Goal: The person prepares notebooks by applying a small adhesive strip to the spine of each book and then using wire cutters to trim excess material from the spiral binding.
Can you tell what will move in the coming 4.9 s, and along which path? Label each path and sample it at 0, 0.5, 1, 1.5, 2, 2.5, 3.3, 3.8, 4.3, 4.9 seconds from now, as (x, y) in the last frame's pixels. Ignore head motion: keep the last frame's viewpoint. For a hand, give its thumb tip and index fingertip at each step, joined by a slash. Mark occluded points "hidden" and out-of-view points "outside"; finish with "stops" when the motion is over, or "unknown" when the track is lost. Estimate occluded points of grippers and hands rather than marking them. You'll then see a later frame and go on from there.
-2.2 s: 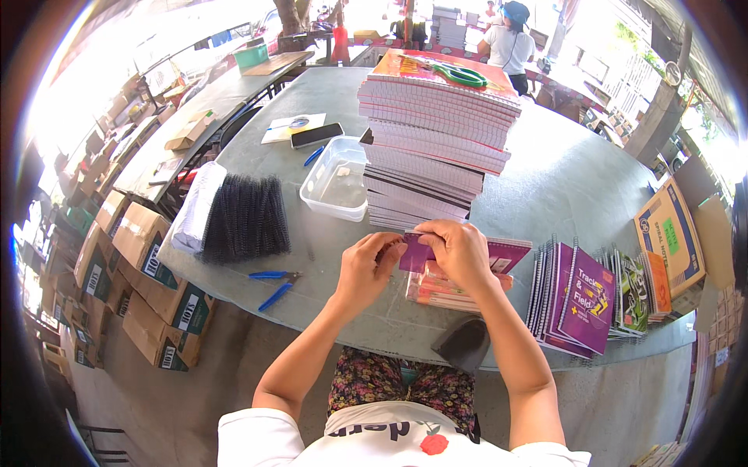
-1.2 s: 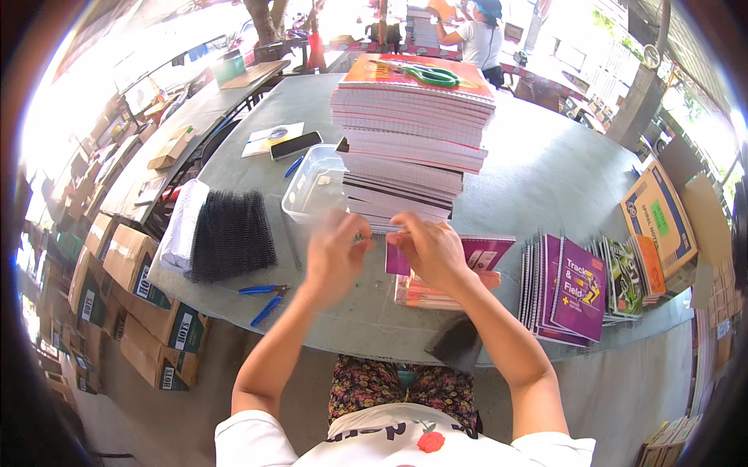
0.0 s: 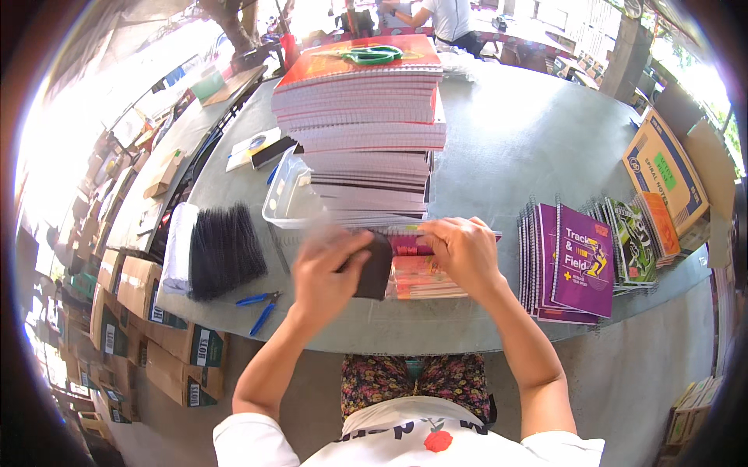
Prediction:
purple Track & Field spiral notebook: (415, 244) (428, 244) (434, 242) (442, 239) (422, 236) (428, 247) (410, 245) (487, 218) (586, 213) (563, 259)
dark rounded rubber pad: (370, 267) (392, 277) (416, 289) (435, 283) (463, 265) (455, 330) stops
left hand: (342, 245)/(341, 232) (384, 254)/(389, 238) (406, 252)/(408, 235) (426, 254)/(433, 240) (452, 239)/(457, 227) (453, 268)/(452, 246) (487, 251)/(488, 240) (448, 215)/(432, 192) (585, 265)/(601, 247) (543, 229)/(523, 211)
right hand: (425, 239)/(423, 235) (449, 243)/(449, 233) (464, 243)/(460, 234) (465, 241)/(461, 232) (495, 223)/(460, 231) (476, 244)/(474, 237) (478, 249)/(474, 242) (573, 219)/(562, 215) (582, 276)/(587, 255) (598, 282)/(591, 262)

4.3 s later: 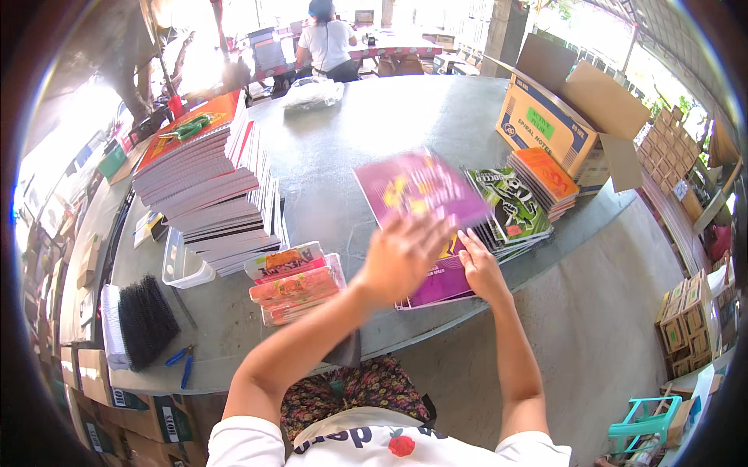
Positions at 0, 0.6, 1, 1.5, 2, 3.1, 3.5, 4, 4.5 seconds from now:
purple Track & Field spiral notebook: (423, 196) (436, 245) (445, 251) (450, 236) (450, 236) (437, 237) (445, 249) (413, 247) (413, 247)
dark rounded rubber pad: (346, 348) (346, 348) (346, 348) (346, 348) (346, 348) (346, 348) (346, 348) (304, 315) (283, 274)
bundle of pink and orange pencil cases: (297, 284) (297, 284) (297, 284) (293, 284) (220, 303) (209, 304) stops
blue-handled wire cutters: (183, 361) (183, 361) (183, 361) (183, 361) (183, 361) (183, 361) (183, 361) (183, 361) (162, 358)
stack of purple spiral notebooks: (442, 274) (442, 274) (438, 255) (442, 245) (442, 245) (432, 248) (440, 260) (407, 265) (407, 265)
left hand: (432, 246)/(443, 223) (393, 225)/(380, 215) (387, 239)/(380, 238) (322, 288)/(316, 256) (250, 321)/(240, 299) (350, 200)/(373, 226) (351, 221)/(367, 238) (317, 349)/(306, 322) (200, 344)/(190, 339)
right hand: (459, 254)/(460, 234) (479, 255)/(469, 239) (488, 232)/(461, 244) (494, 228)/(467, 239) (484, 216)/(459, 230) (514, 273)/(485, 255) (520, 271)/(491, 254) (488, 260)/(500, 233) (383, 220)/(394, 209)

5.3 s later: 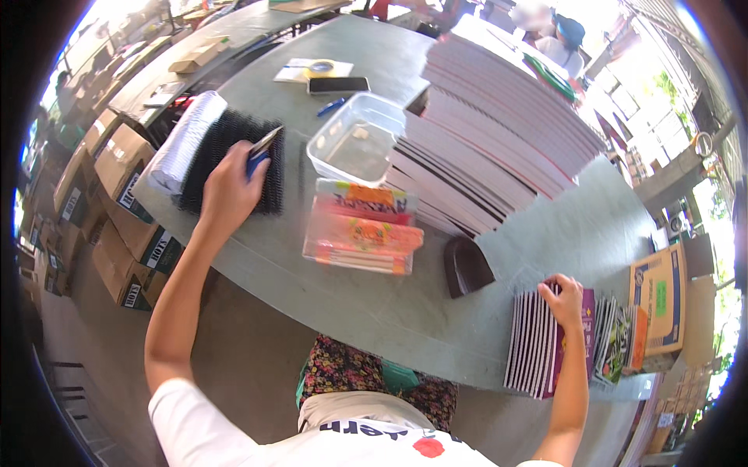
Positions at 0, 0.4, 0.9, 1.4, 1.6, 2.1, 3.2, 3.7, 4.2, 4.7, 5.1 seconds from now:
bundle of pink and orange pencil cases: (362, 228) (362, 228) (362, 228) (362, 228) (362, 228) (364, 231) (392, 224) stops
blue-handled wire cutters: (259, 153) (272, 84) (396, 128) (524, 202) (505, 290) (298, 224) (463, 326) (470, 313) (520, 457) (538, 416) (498, 326)
clear plastic tub: (356, 140) (332, 96) (443, 148) (536, 208) (555, 218) (543, 228) (536, 210) (509, 188) stops
left hand: (257, 172)/(249, 160) (271, 86)/(267, 74) outside (527, 221)/(512, 204) (500, 286)/(498, 266) (328, 237)/(304, 221) (447, 325)/(462, 307) (469, 325)/(474, 295) (512, 462)/(514, 451) (539, 427)/(523, 420) (494, 344)/(480, 329)
right hand: (538, 287)/(545, 285) (539, 281)/(542, 278) (608, 284)/(595, 280) (625, 332)/(614, 328) (577, 238)/(548, 243) (487, 189)/(466, 187) (550, 227)/(567, 220) (536, 283)/(546, 245) (558, 277)/(557, 264) (544, 277)/(546, 278) (536, 274)/(542, 274)

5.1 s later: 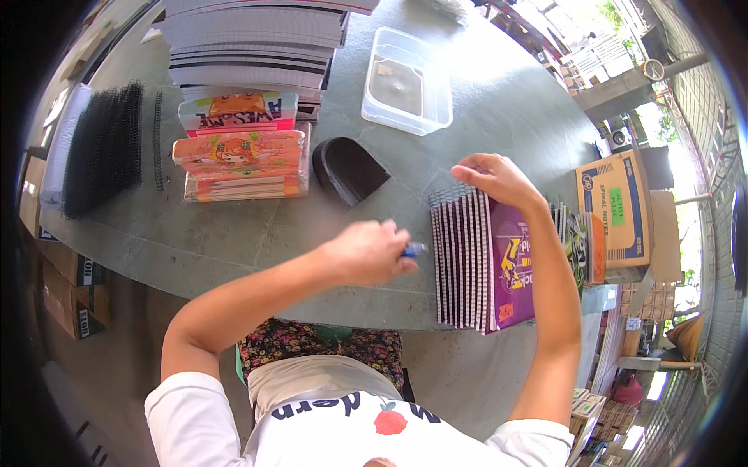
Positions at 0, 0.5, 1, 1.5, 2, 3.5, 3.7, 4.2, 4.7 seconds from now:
blue-handled wire cutters: (410, 250) (393, 211) (403, 214) (418, 208) (377, 211) (412, 215) (418, 215) (421, 216) (423, 210)
left hand: (411, 271)/(393, 255) (387, 222)/(378, 201) (391, 225)/(393, 198) (402, 222)/(408, 193) (374, 222)/(380, 187) (393, 227)/(404, 196) (401, 225)/(410, 199) (397, 224)/(399, 212) (401, 218)/(410, 198)
right hand: (452, 180)/(464, 179) (440, 224)/(454, 202) (433, 214)/(448, 202) (429, 205)/(434, 200) (479, 140)/(475, 146) (425, 185)/(441, 203) (418, 195)/(434, 203) (429, 212)/(431, 208) (435, 210)/(433, 212)

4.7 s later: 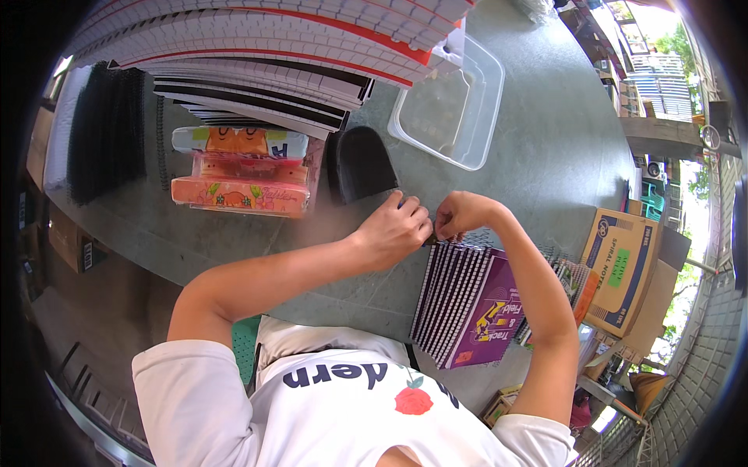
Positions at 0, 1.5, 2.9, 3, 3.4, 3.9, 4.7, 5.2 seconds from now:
blue-handled wire cutters: (428, 238) (431, 238) (429, 243) (428, 245) (435, 245) (433, 246) (448, 240) (443, 245)
left hand: (405, 240)/(419, 223) (410, 237)/(426, 219) (404, 241)/(415, 229) (400, 243)/(412, 231) (411, 241)/(430, 226) (412, 241)/(429, 225) (421, 238)/(435, 224) (415, 245)/(423, 232)
right hand: (441, 235)/(439, 234) (442, 230)/(433, 233) (440, 213)/(437, 236) (441, 207)/(437, 237) (446, 191)/(438, 236) (452, 185)/(438, 237) stops

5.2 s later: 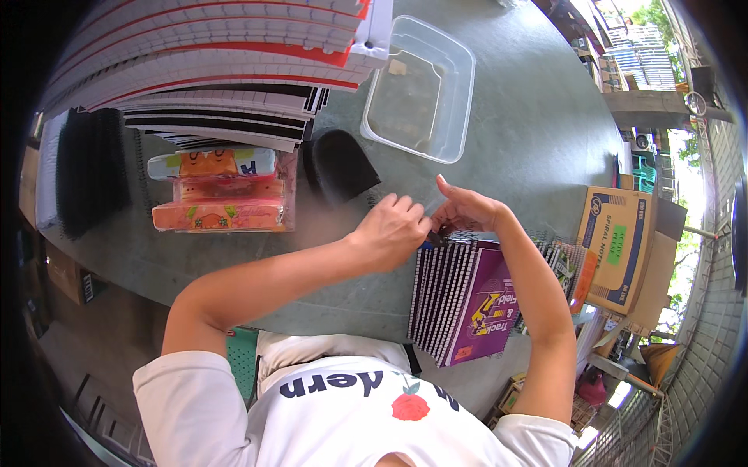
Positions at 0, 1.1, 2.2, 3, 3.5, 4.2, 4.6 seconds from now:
blue-handled wire cutters: (430, 241) (440, 235) (442, 240) (450, 243) (452, 244) (344, 249) (324, 245)
left hand: (402, 244)/(409, 230) (413, 238)/(420, 223) (413, 243)/(426, 227) (421, 243)/(440, 220) (425, 241)/(449, 220) (338, 267)/(349, 237) (394, 284)/(406, 269)
right hand: (437, 177)/(427, 233) (441, 173)/(431, 231) (448, 171)/(435, 233) (448, 173)/(434, 234) (441, 176)/(430, 226) (428, 244)/(424, 242) (435, 243)/(422, 238)

